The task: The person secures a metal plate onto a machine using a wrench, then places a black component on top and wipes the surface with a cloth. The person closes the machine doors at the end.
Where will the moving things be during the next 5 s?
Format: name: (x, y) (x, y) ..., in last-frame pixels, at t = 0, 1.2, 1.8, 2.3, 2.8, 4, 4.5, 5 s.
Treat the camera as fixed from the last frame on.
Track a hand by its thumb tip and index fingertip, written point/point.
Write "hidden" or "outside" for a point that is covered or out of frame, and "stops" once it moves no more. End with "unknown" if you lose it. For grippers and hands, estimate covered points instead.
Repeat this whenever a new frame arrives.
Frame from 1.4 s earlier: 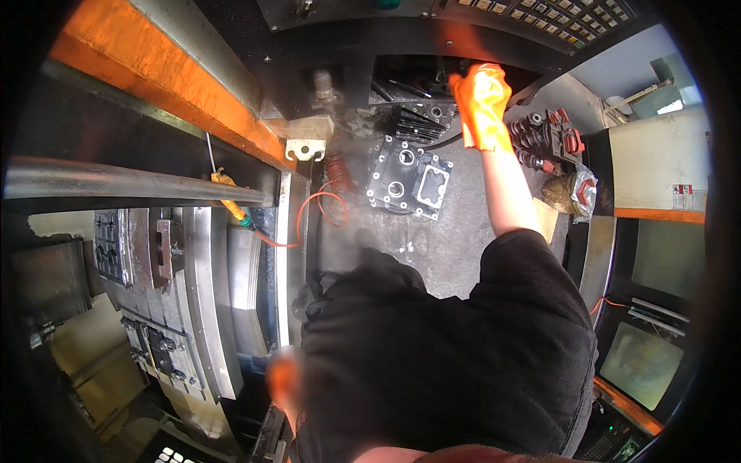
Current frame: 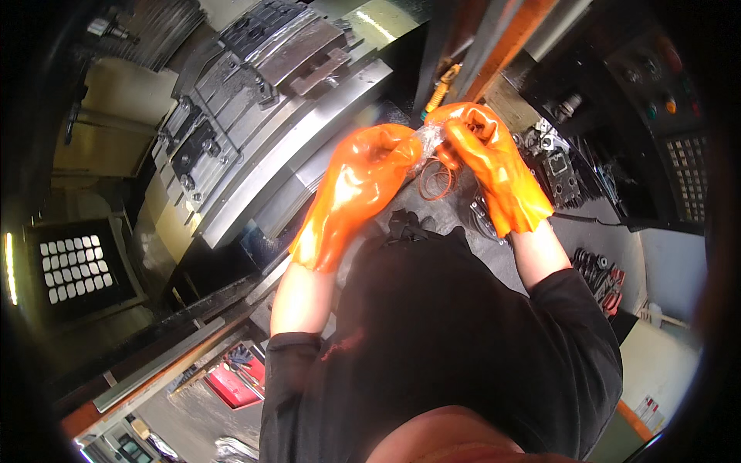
crumpled clear plastic piece: (428, 141) (312, 85) (264, 57) (273, 62) (265, 52) (325, 18) (319, 20) (324, 22)
dark ribbed metal plate with two round ports: (262, 25) (262, 25) (262, 25) (262, 25) (262, 25) (277, 31) (282, 46) (277, 41)
left hand: (421, 149)/(423, 150) (308, 107)/(316, 112) (268, 68)/(271, 64) (259, 56)/(271, 57) (245, 51)/(256, 52) (289, 2)/(295, 1) (295, 13)/(301, 9) (298, 12)/(304, 7)
right hand: (443, 126)/(436, 127) (308, 96)/(303, 96) (282, 62)/(279, 77) (284, 60)/(286, 70) (274, 50)/(275, 55) (330, 10)/(331, 15) (323, 21)/(324, 24) (331, 14)/(330, 21)

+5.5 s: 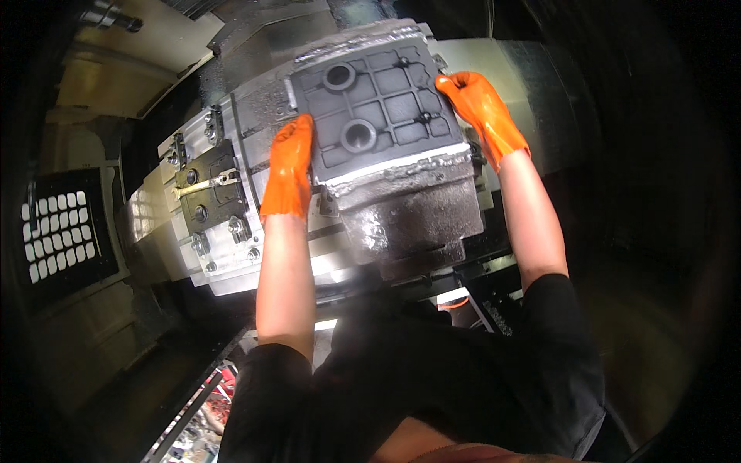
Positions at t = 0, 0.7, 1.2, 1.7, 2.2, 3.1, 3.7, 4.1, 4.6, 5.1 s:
left hand: (304, 116)/(306, 120) (371, 185)/(366, 175) (410, 218)/(408, 215) (410, 217)/(405, 215) (414, 209)/(403, 213) (415, 219)/(409, 222) (418, 227)/(414, 225) (423, 226)/(417, 228) (417, 219)/(412, 221) (414, 216)/(409, 216)
right hand: (437, 82)/(443, 90) (436, 32)/(433, 22) (404, 41)/(386, 33) (422, 44)/(407, 36) (449, 139)/(432, 125) (337, 158)/(315, 155) (313, 55)/(289, 54) (356, 25)/(336, 19) (422, 37)/(405, 30) (464, 139)/(448, 125)

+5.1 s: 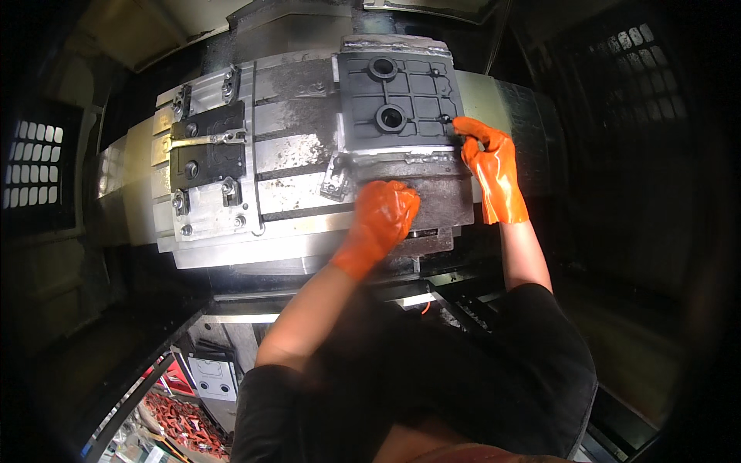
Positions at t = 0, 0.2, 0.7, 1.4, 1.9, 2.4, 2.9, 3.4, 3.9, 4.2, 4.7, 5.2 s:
steel wrench: (206, 140) (206, 140) (206, 140) (206, 140) (218, 143) (218, 126) (430, 242) (474, 345) (461, 332) (438, 317) (421, 303) (444, 255)
left hand: (414, 204)/(410, 204) (414, 202)/(411, 201) (421, 201)/(416, 199) (311, 165)/(313, 155) (206, 139)/(205, 135) (209, 136)/(211, 125) (436, 210)/(447, 206) (454, 93)/(440, 57) (441, 99)/(444, 66) (441, 99)/(443, 68) (441, 98)/(443, 65) (436, 102)/(438, 66)
right hand: (468, 146)/(457, 132) (468, 146)/(457, 132) (355, 124)/(339, 116) (446, 49)/(437, 40) (472, 143)/(464, 131) (448, 153)/(454, 136) (419, 301)/(452, 257) (505, 355)/(479, 348) (493, 342)/(467, 342) (444, 319)/(440, 312) (431, 291)/(421, 286) (477, 239)/(468, 237)

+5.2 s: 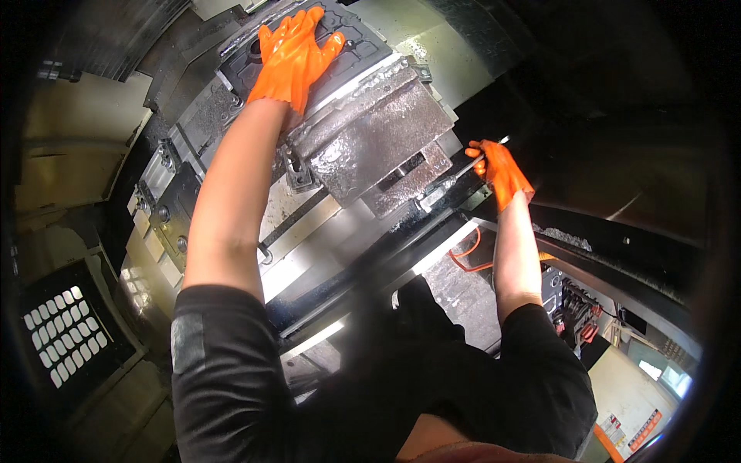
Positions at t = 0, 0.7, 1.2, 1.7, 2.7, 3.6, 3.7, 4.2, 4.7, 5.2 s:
steel wrench: (461, 175) (443, 192) (400, 259) (479, 177) (384, 244) (393, 285) (396, 285) (412, 241) (478, 201) (486, 186)
right hand: (482, 141)/(473, 144) (446, 177)/(443, 165) (378, 277)/(365, 288) (502, 172)/(507, 175) (343, 263)/(337, 275) (425, 293)/(418, 287) (418, 293)/(420, 292) (423, 357)/(424, 344) (508, 214)/(511, 201) (526, 194)/(529, 188)

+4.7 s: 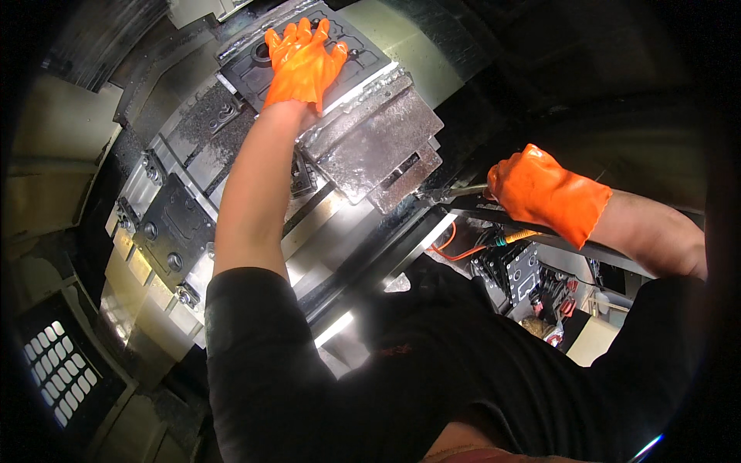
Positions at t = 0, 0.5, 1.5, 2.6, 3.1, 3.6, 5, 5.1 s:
steel wrench: (477, 190) (475, 181) (463, 172) (459, 168) (454, 172) (449, 178) (448, 191) (449, 188)
left hand: (342, 46)/(322, 21) (339, 48)/(320, 22) (338, 49)/(318, 26) (335, 43)/(319, 27) (486, 167)/(478, 162) (486, 159)/(482, 158) (471, 191)/(467, 191) (472, 187)/(469, 187)
right hand: (497, 199)/(497, 189) (507, 182)/(509, 177) (487, 160)/(501, 151) (499, 154)/(499, 155) (489, 157)/(490, 145) (493, 149)/(492, 140) (486, 172)/(487, 168) (485, 170)/(486, 165)

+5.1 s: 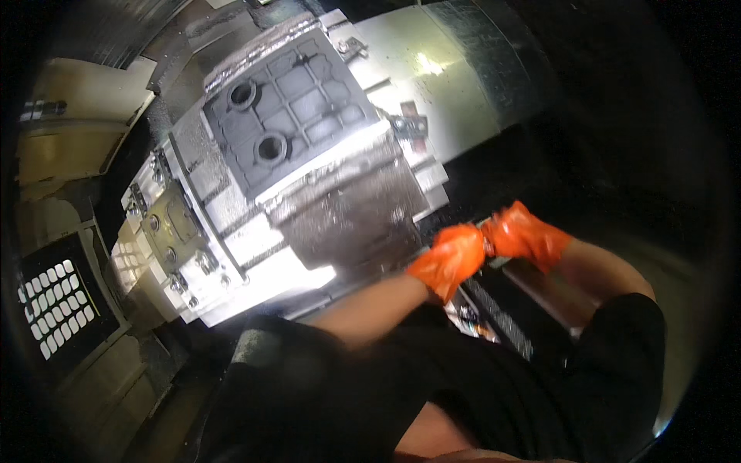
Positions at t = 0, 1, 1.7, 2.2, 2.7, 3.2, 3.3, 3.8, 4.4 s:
left hand: (473, 251)/(470, 249) (488, 226)/(487, 224) (484, 245)/(482, 241) (493, 227)/(488, 225) (484, 245)/(481, 242) (498, 243)/(491, 239) (499, 237)/(493, 234) (491, 234)/(487, 237) (482, 236)/(479, 233)
right hand: (487, 244)/(493, 237) (497, 223)/(501, 214) (490, 234)/(498, 225) (497, 225)/(504, 214) (485, 239)/(494, 227) (506, 233)/(517, 223) (504, 231)/(515, 222) (502, 229)/(510, 223) (487, 231)/(498, 222)

